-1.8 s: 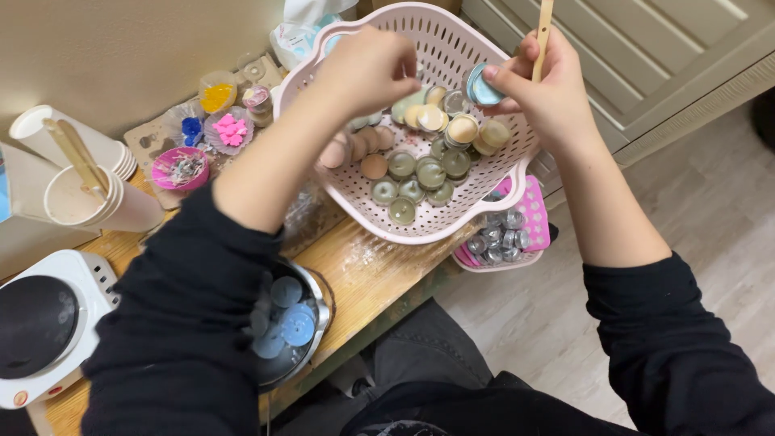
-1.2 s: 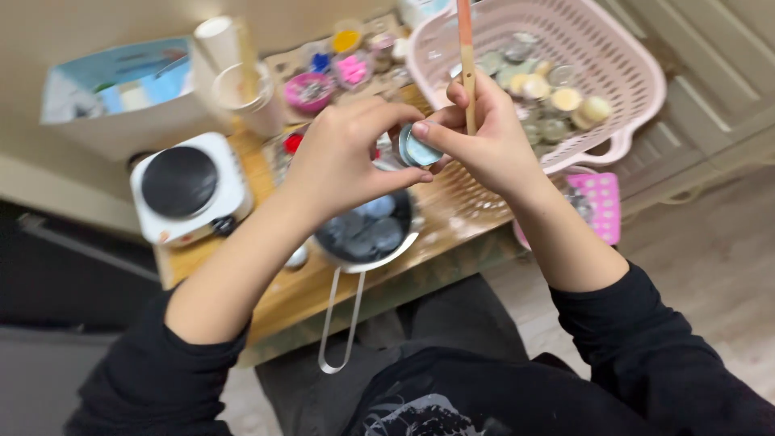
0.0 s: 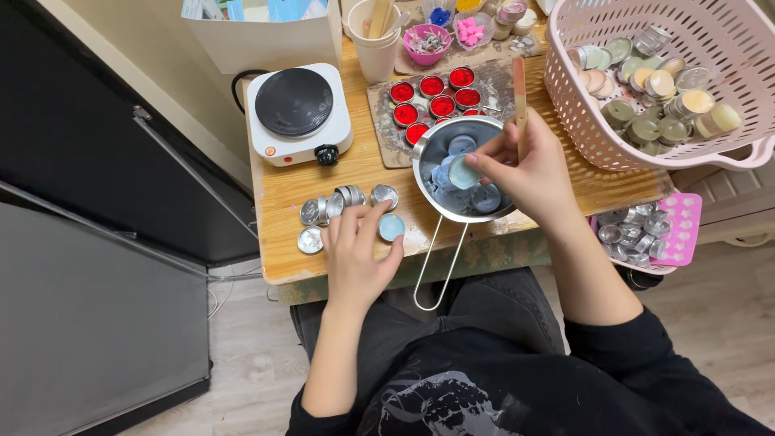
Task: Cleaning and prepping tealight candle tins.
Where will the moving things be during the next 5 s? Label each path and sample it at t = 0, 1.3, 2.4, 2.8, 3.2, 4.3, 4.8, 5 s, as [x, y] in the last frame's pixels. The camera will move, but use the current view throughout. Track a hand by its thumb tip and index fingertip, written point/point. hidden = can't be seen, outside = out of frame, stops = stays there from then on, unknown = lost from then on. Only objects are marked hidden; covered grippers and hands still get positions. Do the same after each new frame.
wooden craft stick: [519, 103] [512, 120] [471, 188] [468, 189] [465, 188] [459, 182] [458, 178] [458, 170]
aluminium tealight tin: [464, 173] [447, 186] [439, 182] [443, 182] [443, 181] [447, 178] [444, 177] [444, 168]
left hand: [400, 239]/[387, 205] [467, 208]/[442, 171] [465, 191]/[452, 172] [465, 191]/[456, 173] [458, 188]/[451, 172] [460, 183]/[454, 168] [455, 187]/[452, 170] [463, 176]/[454, 159]
right hand: [472, 157]/[510, 142] [473, 168]/[509, 162] [486, 191]/[491, 186] [485, 194]/[490, 190] [476, 193]/[483, 190] [467, 184]/[473, 186] [467, 183]/[493, 186] [471, 172]/[476, 173]

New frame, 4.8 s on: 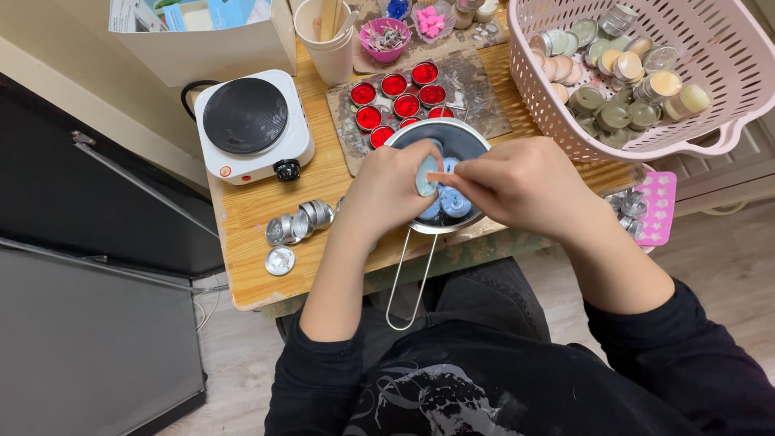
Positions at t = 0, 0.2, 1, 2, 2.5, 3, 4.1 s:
wooden craft stick: [438, 178] [438, 170] [436, 177] [443, 170] [449, 176] [452, 160] [449, 182]
aluminium tealight tin: [426, 176] [425, 166] [424, 175] [425, 164] [431, 178] [432, 160] [432, 185]
left hand: [438, 185]/[434, 168] [446, 174]/[434, 158] [434, 182]/[431, 162] [447, 160]/[433, 139] [444, 179]/[437, 161] [444, 160]/[434, 144] [433, 209]/[439, 191]
right hand: [448, 184]/[475, 186] [451, 172]/[458, 172] [449, 183]/[460, 176] [454, 173]/[456, 168] [458, 182]/[476, 174] [466, 164]/[468, 156] [487, 182]/[469, 167]

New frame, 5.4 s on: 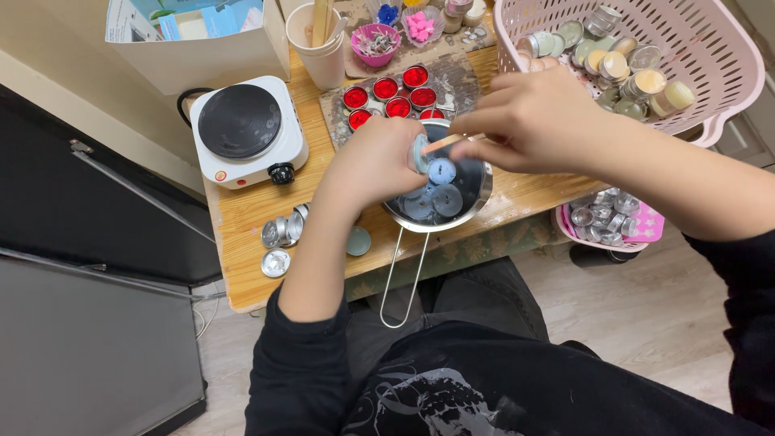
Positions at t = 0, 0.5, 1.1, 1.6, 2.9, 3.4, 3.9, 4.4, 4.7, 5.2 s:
wooden craft stick: [443, 143] [437, 157] [439, 165] [442, 151] [461, 152] [451, 158] [463, 149] [465, 146] [452, 149] [454, 152]
aluminium tealight tin: [419, 154] [418, 163] [416, 169] [421, 152] [405, 163] [414, 175] [409, 171] [415, 163] [419, 158] [425, 148]
pale blue wax disc: hidden hidden hidden hidden [436, 157] [431, 161] [435, 181] [440, 202] stops
left hand: [427, 177]/[420, 158] [416, 180]/[408, 166] [418, 200]/[412, 183] [429, 176]/[412, 150] [413, 190]/[412, 167] [438, 187]/[436, 147] [435, 186]/[429, 138] [408, 156]/[414, 131] [425, 171]/[419, 140] [438, 177]/[437, 125]
right hand: [455, 159]/[461, 133] [453, 166]/[469, 154] [489, 165]/[456, 149] [456, 158]/[471, 175] [481, 155]/[492, 144] [465, 161]/[483, 155] [486, 151]/[495, 145] [493, 149]/[500, 146] [467, 154]/[470, 148] [471, 160]/[469, 153]

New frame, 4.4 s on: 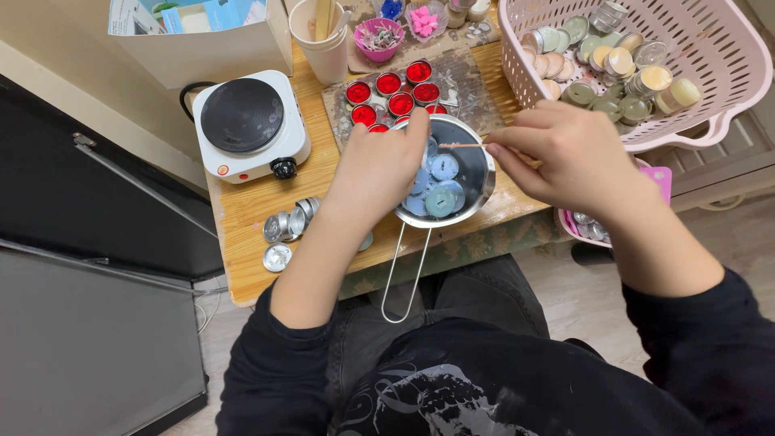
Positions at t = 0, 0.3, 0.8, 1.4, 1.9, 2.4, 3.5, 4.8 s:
wooden craft stick: [465, 145] [452, 148] [453, 151] [467, 150] [472, 158] [470, 154] [461, 170] [448, 175]
aluminium tealight tin: [414, 162] [418, 157] [425, 148] [419, 160] [425, 168] [396, 165] [313, 264] [313, 264]
aluminium tealight tin: [366, 241] [366, 241] [366, 241] [366, 241] [366, 241] [366, 241] [366, 241] [428, 200]
left hand: [407, 155]/[414, 130] [424, 170]/[419, 139] [438, 176]/[436, 124] [418, 185]/[425, 146] [434, 199]/[429, 135] [415, 193]/[398, 141] [346, 255]/[316, 227] [447, 216]/[442, 179]
right hand: [493, 148]/[500, 145] [467, 153]/[470, 147] [471, 159]/[469, 153] [489, 158]/[490, 152] [501, 162]/[502, 156] [503, 157]/[510, 156] [487, 175]/[481, 168] [466, 186]/[453, 197]

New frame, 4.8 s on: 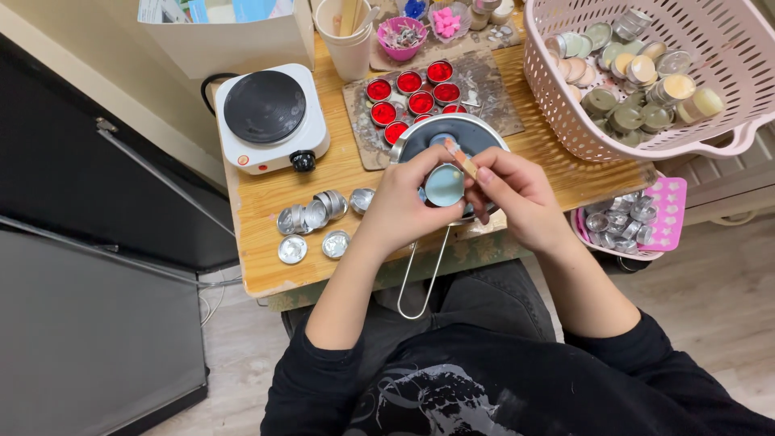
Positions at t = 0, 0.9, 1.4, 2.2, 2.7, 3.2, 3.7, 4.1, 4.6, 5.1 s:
wooden craft stick: [465, 162] [470, 171] [463, 170] [455, 164] [449, 165] [449, 161] [455, 155] [445, 160] [446, 161] [456, 177]
aluminium tealight tin: [444, 185] [440, 165] [439, 166] [433, 162] [431, 163] [433, 161] [436, 158] [426, 150] [428, 152] [441, 182]
left hand: [462, 203]/[459, 166] [459, 175]/[448, 159] [454, 169]/[448, 160] [446, 164]/[441, 152] [444, 166]/[439, 154] [445, 173]/[442, 155] [447, 169]/[447, 152] [442, 153]/[432, 143] [445, 156]/[431, 142] [447, 198]/[452, 181]
right hand: [482, 174]/[469, 185] [490, 182]/[488, 174] [483, 182]/[484, 177] [466, 172]/[481, 177] [461, 172]/[474, 179] [467, 173]/[471, 169] [473, 163]/[469, 158] [458, 167]/[455, 165] [456, 172]/[459, 166] [486, 189]/[477, 174]

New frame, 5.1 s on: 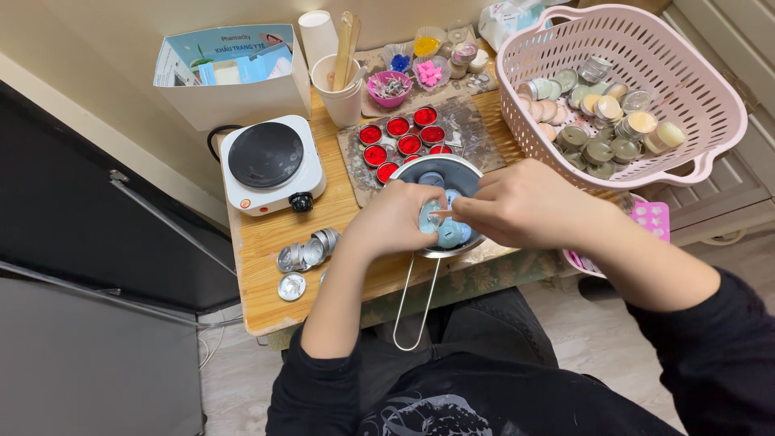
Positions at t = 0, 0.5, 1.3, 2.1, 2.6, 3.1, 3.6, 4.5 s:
wooden craft stick: [443, 213] [450, 192] [458, 188] [463, 191] [457, 198] [474, 188] [458, 192] [460, 196]
aluminium tealight tin: [430, 217] [432, 203] hidden [419, 192] [427, 206] [422, 205] [428, 198] [432, 205]
pale blue wax disc: hidden hidden hidden [450, 192] [440, 200] [433, 197] hidden hidden
left hand: [437, 231]/[441, 215] [426, 205]/[434, 188] [434, 185]/[437, 184] [436, 218]/[452, 168] [442, 219]/[452, 188] [436, 222]/[443, 188] [460, 212]/[446, 188] [440, 206]/[439, 190]
right hand: [471, 223]/[462, 210] [466, 200]/[465, 195] [469, 200]/[465, 190] [476, 197]/[477, 191] [471, 202]/[472, 198] [494, 189]/[495, 183] [478, 199]/[471, 189] [482, 203]/[479, 196]

